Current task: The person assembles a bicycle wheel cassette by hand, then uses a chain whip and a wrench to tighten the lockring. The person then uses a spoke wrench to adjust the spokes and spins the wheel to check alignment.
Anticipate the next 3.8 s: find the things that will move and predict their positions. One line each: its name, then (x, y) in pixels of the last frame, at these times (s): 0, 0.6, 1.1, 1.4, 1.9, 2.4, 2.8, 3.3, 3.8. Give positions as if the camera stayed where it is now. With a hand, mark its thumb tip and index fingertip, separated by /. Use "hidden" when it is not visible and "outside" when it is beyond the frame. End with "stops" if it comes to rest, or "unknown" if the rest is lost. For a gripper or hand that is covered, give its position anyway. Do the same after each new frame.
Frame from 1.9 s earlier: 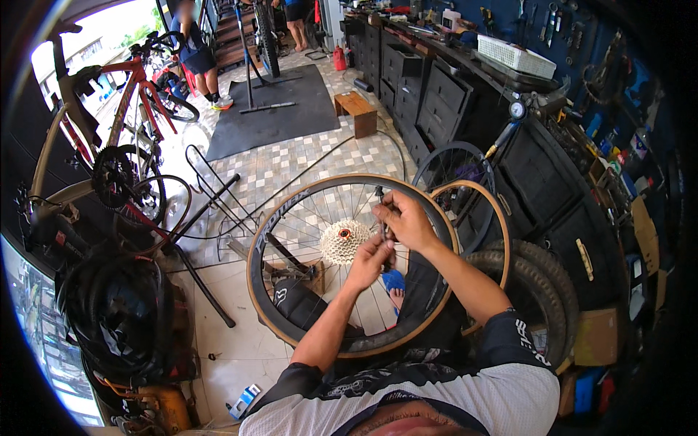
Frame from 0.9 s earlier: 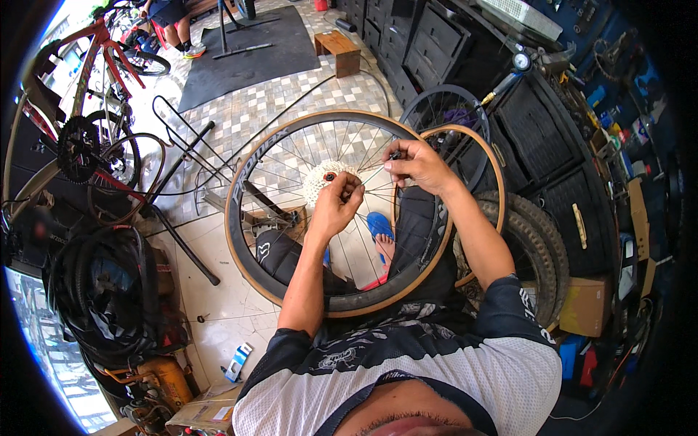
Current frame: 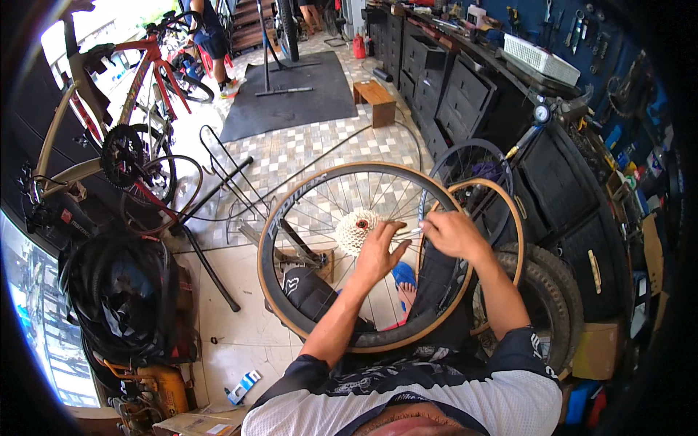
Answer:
left hand: (407, 241)/(404, 223) (406, 243)/(404, 237) (409, 243)/(407, 239) (407, 244)/(406, 237) (405, 245)/(401, 238) stops
right hand: (423, 225)/(433, 225) (414, 230)/(425, 237) (421, 223)/(433, 238) (421, 231)/(424, 229) (421, 232)/(421, 227) (417, 233)/(421, 233) (418, 231)/(420, 230) stops

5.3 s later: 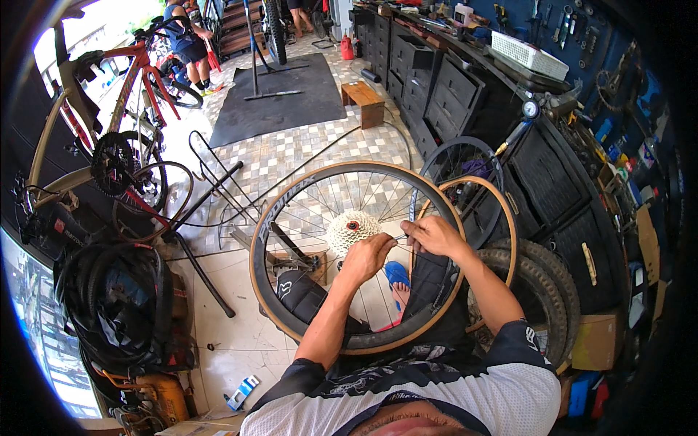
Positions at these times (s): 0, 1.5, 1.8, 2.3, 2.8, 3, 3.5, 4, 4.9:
right hand: (401, 231)/(409, 239) (407, 238)/(410, 230) (406, 235)/(407, 227) stops

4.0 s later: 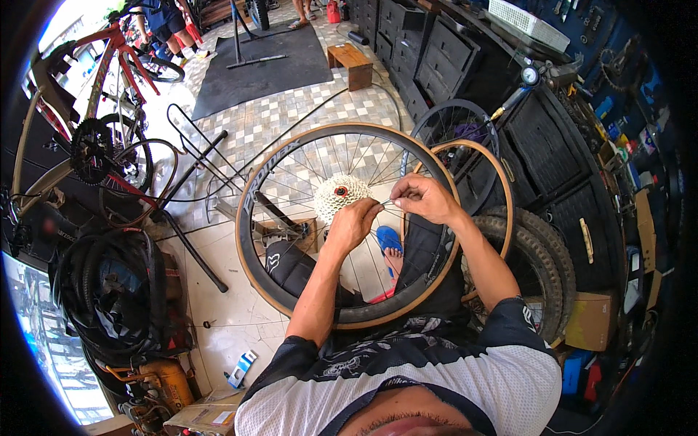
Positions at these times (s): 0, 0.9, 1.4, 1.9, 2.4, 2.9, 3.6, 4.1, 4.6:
black bicycle wheel with tan-wall tire and cassette: (345, 214) (345, 214) (345, 214) (345, 214) (347, 215) (344, 208) (344, 146) (566, 197) (543, 168)
quick-release skewer rod with black lever: (375, 207) (374, 205) (376, 207) (354, 207) (198, 207) (224, 244) (268, 194) outside (348, 118)
left hand: (380, 208)/(376, 207) (379, 208)/(375, 206) (380, 204)/(379, 215) (364, 199)/(363, 208) (211, 199)/(215, 209) (225, 232)/(234, 244) outside unknown
right hand: (399, 203)/(393, 196) (395, 194)/(396, 192) (391, 211)/(389, 196) (415, 161)/(411, 165) (369, 194)/(380, 194) (366, 181)/(377, 186) (396, 110)/(380, 118) (457, 34)/(436, 41) (506, 40)/(473, 70)

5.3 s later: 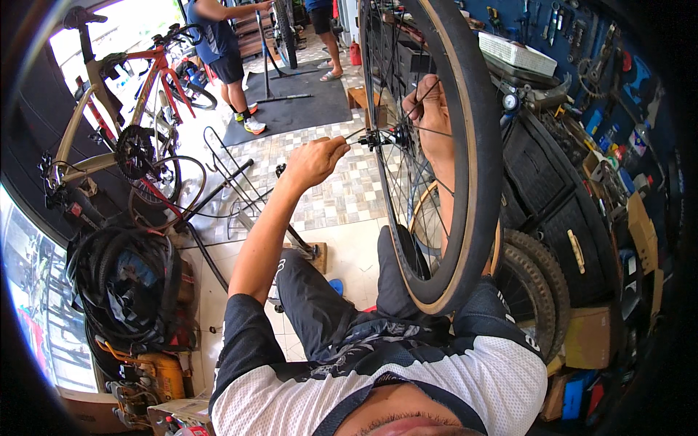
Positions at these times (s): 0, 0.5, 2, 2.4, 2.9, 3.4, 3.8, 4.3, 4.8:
black bicycle wheel with tan-wall tire and cassette: (425, 142) (428, 142) (331, 155) (322, 162) stops
quick-release skewer rod with black lever: (353, 142) (381, 135) hidden (334, 161) stops
left hand: (346, 148)/(339, 149) (305, 126)/(305, 121) (347, 117)/(359, 118) (325, 132)/(338, 137) (326, 133)/(334, 139) (329, 135)/(338, 146) (328, 136)/(338, 146) (326, 134)/(336, 141) (332, 134)/(340, 145)
right hand: (429, 78)/(418, 98) (411, 85)/(400, 99) (349, 118)/(350, 120) (434, 135)/(432, 120) (421, 160)/(421, 148) (410, 172)/(418, 167) (408, 169)/(415, 162) (413, 166)/(417, 159) (450, 184)/(446, 174)

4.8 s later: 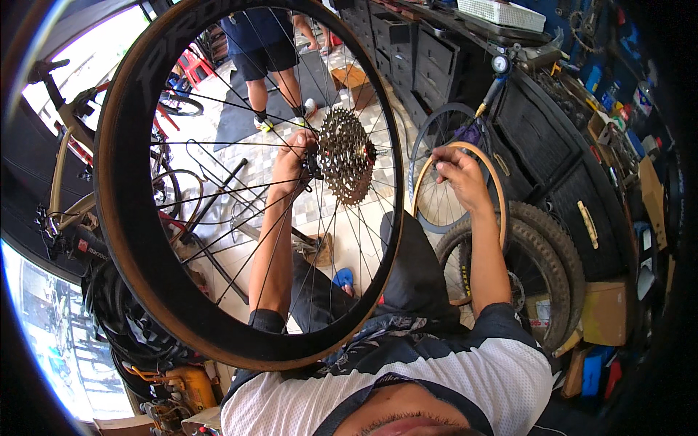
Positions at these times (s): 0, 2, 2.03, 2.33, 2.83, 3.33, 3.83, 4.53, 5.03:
black bicycle wheel with tan-wall tire and cassette: (299, 169) (305, 176) (306, 176) (303, 172) (302, 172) (305, 171) (306, 171) (308, 162) (312, 156)
quick-release skewer rod with black lever: (316, 162) (330, 168) (331, 167) (327, 164) (326, 164) (330, 162) (334, 161) (343, 153) (346, 143)
small black skewer end nut: (440, 178) (398, 163) (401, 161) (392, 156) (389, 156) (396, 156) (392, 151) (400, 147) (408, 134)
left hand: (305, 132)/(317, 140) (309, 137)/(321, 149) (309, 136)/(320, 149) (306, 134)/(318, 146) (305, 134)/(318, 146) (308, 134)/(320, 145) (312, 131)/(326, 138) (323, 125)/(336, 130) (326, 117)/(341, 119)
right hand: (443, 165)/(438, 155) (410, 161)/(407, 142) (415, 164)/(408, 137) (411, 179)/(417, 118) (408, 177)/(411, 128) (395, 149)/(409, 158) (391, 153)/(406, 151) (404, 141)/(414, 150) (409, 132)/(420, 140)

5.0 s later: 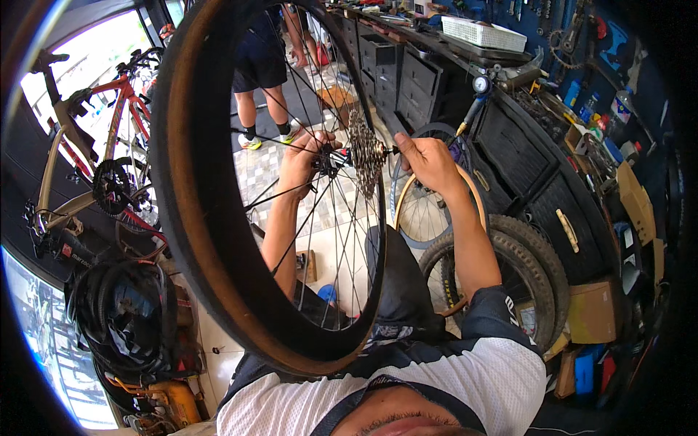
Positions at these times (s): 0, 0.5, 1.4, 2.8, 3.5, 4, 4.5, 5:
black bicycle wheel with tan-wall tire and cassette: (305, 169) (414, 155) (440, 158) (442, 158) (362, 156) (328, 185) (338, 209) (345, 216)
quick-release skewer rod with black lever: (338, 158) (376, 150) (385, 155) (386, 156) (334, 160) (328, 186) (335, 209) (337, 218)
small black skewer end nut: (396, 150) hidden hidden hidden hidden (361, 179) (362, 203) hidden
left hand: (320, 133)/(334, 136) (353, 124)/(360, 129) (386, 186)/(364, 140) (393, 206)/(358, 146) (331, 134)/(322, 163) (306, 175)/(311, 186) (313, 201)/(318, 211) (317, 210)/(320, 221)
right hand: (397, 148)/(407, 156) (423, 123)/(427, 145) (437, 136)/(441, 152) (440, 137)/(434, 152) (385, 138)/(385, 154) (365, 168)/(365, 184) (363, 191)/(367, 208) (364, 202)/(370, 217)

